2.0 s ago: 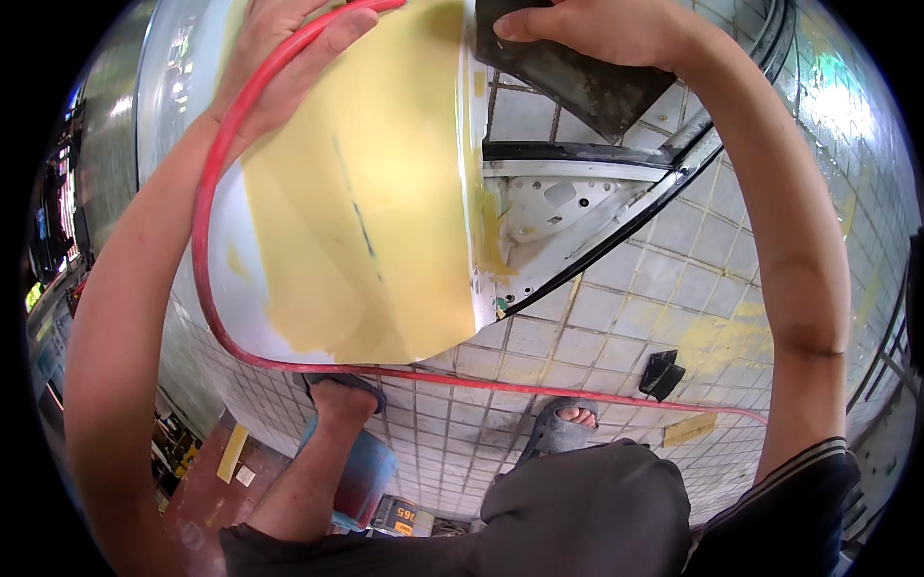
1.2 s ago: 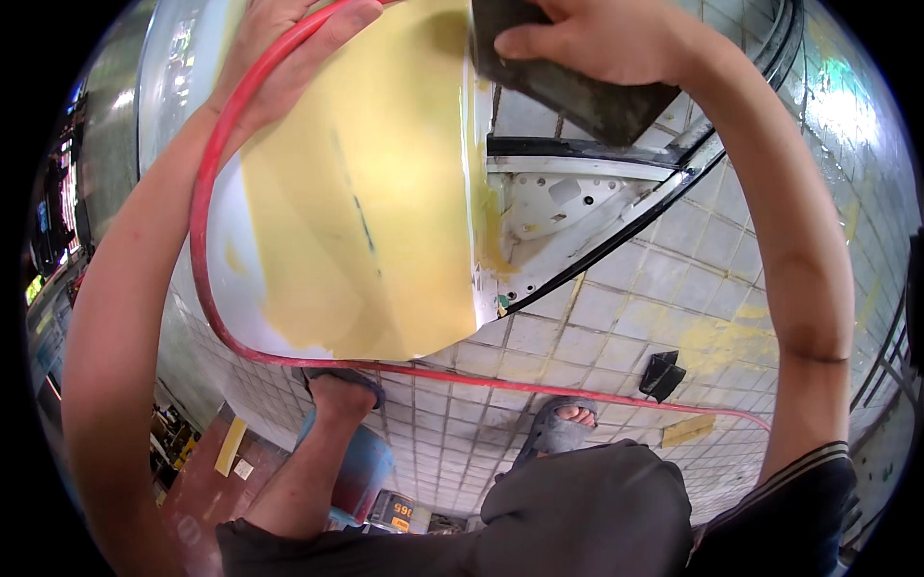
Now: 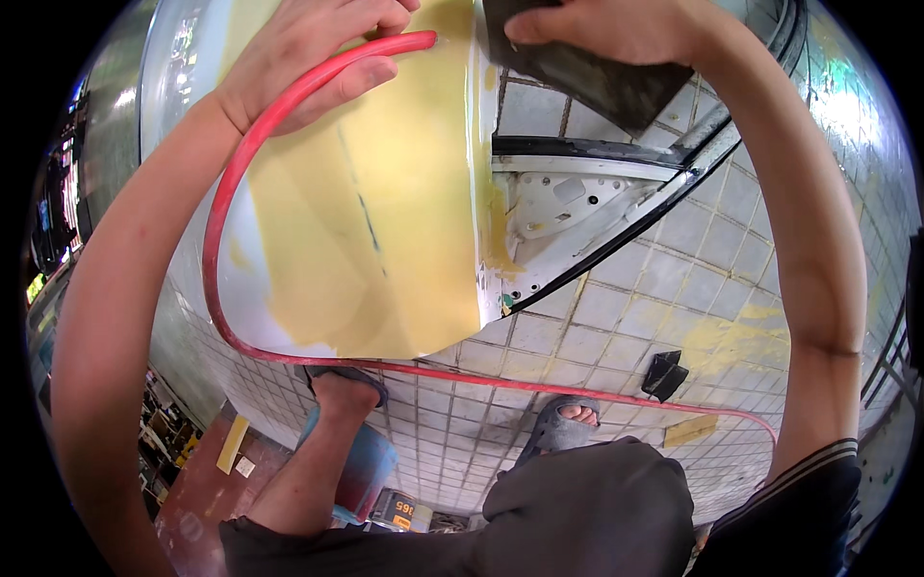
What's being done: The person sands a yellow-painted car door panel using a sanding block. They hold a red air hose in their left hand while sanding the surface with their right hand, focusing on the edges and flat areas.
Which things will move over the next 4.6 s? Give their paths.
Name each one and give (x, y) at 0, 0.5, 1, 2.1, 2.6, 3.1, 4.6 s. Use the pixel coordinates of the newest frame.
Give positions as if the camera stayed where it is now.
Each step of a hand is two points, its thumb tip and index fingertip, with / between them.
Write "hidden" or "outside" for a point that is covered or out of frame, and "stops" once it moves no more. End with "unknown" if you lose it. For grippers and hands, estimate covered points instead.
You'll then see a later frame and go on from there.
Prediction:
dark sanding block: (586, 55) (582, 60) (578, 67) (532, 179) (532, 171) (533, 172) (533, 163)
right hand: (549, 37)/(552, 26) (547, 53)/(548, 39) (536, 61)/(538, 53) (537, 116)/(538, 102) (540, 108)/(539, 96) (542, 106)/(540, 97) (539, 95)/(534, 89)

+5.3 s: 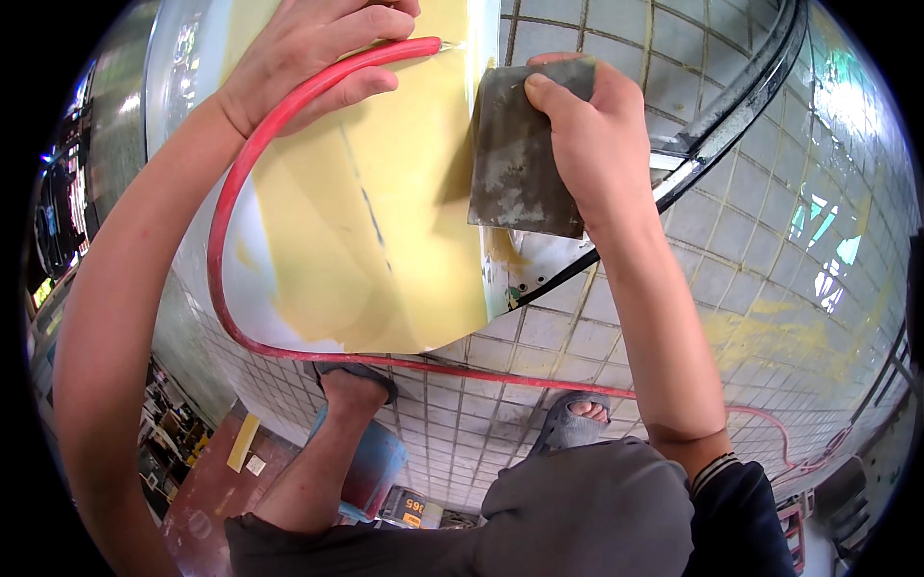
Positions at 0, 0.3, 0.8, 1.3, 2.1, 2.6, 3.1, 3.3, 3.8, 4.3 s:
dark sanding block: (533, 147) (606, 102) (584, 214) (561, 252) (553, 236) (550, 231) (550, 229) (551, 228) (565, 228) (560, 241)
left hand: (343, 90)/(374, 43) (345, 82)/(380, 31) (346, 86)/(381, 36) (351, 86)/(386, 35) (354, 89)/(391, 40) (359, 88)/(396, 40) (378, 60)/(419, 14) (388, 56)/(429, 12) (386, 61)/(428, 18) (380, 64)/(420, 20)
right hand: (537, 80)/(536, 73) (614, 35)/(607, 43) (561, 178)/(576, 161) (536, 208)/(556, 189) (537, 194)/(550, 166) (535, 194)/(546, 163) (527, 185)/(542, 158) (526, 187)/(541, 162) (557, 174)/(572, 165) (539, 200)/(556, 180)

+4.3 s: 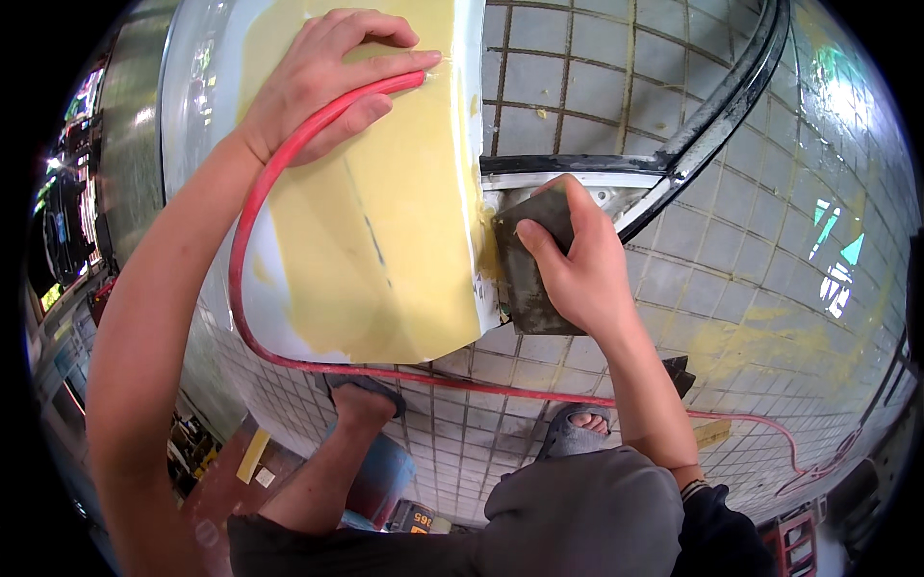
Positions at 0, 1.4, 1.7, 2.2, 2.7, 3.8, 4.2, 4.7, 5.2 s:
dark sanding block: (547, 260) (524, 260) (533, 230) (534, 219) (535, 223) (537, 198) (541, 192) (539, 167) (540, 170)
left hand: (380, 105)/(414, 61) (375, 120)/(411, 74) (366, 125)/(402, 82) (354, 138)/(390, 95) (347, 141)/(382, 97) (357, 129)/(395, 86) (364, 123)/(403, 81) (348, 134)/(387, 91) (343, 142)/(380, 100)
right hand: (527, 223)/(543, 204) (519, 211)/(530, 199) (516, 185)/(531, 171) (514, 180)/(526, 163) (515, 183)/(527, 162) (516, 173)/(522, 150) (515, 170)/(519, 147) (519, 116)/(537, 105) (514, 115)/(527, 113)

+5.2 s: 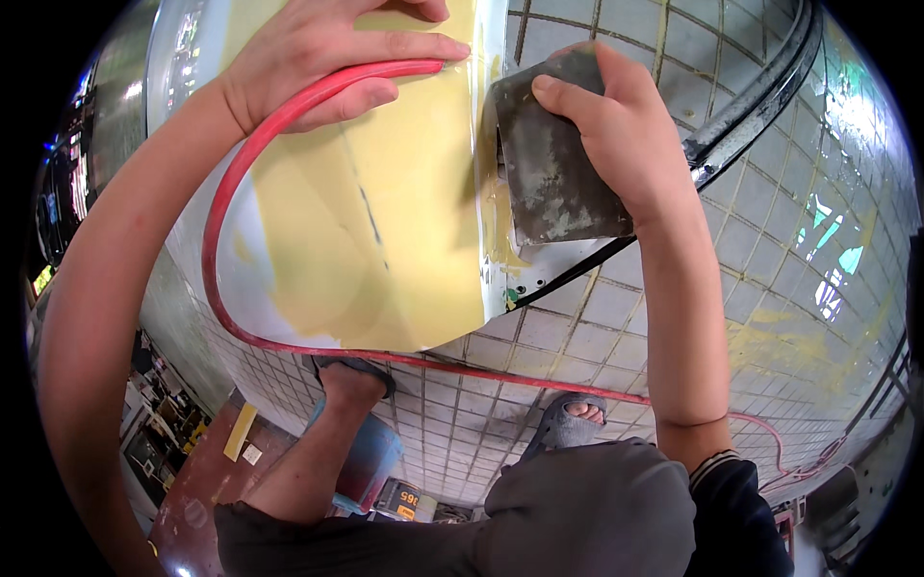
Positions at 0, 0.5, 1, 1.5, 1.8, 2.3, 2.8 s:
red hose: (217, 307) (217, 308) (220, 305) (217, 310) (236, 339) (293, 416) (297, 422)
dark sanding block: (563, 147) (563, 139) (555, 112) (724, 272) (721, 316) (628, 321) (583, 277)
left hand: (339, 104)/(385, 58) (337, 106)/(384, 60) (336, 102)/(386, 58) (371, 85)/(429, 40) (391, 108)/(457, 67) (449, 265)/(514, 230) (487, 283)/(510, 252)
right hand: (539, 83)/(551, 83) (552, 66)/(571, 56) (573, 46)/(610, 31) (740, 258)/(761, 232) (728, 303)/(744, 281) (623, 303)/(648, 267) (575, 253)/(604, 213)

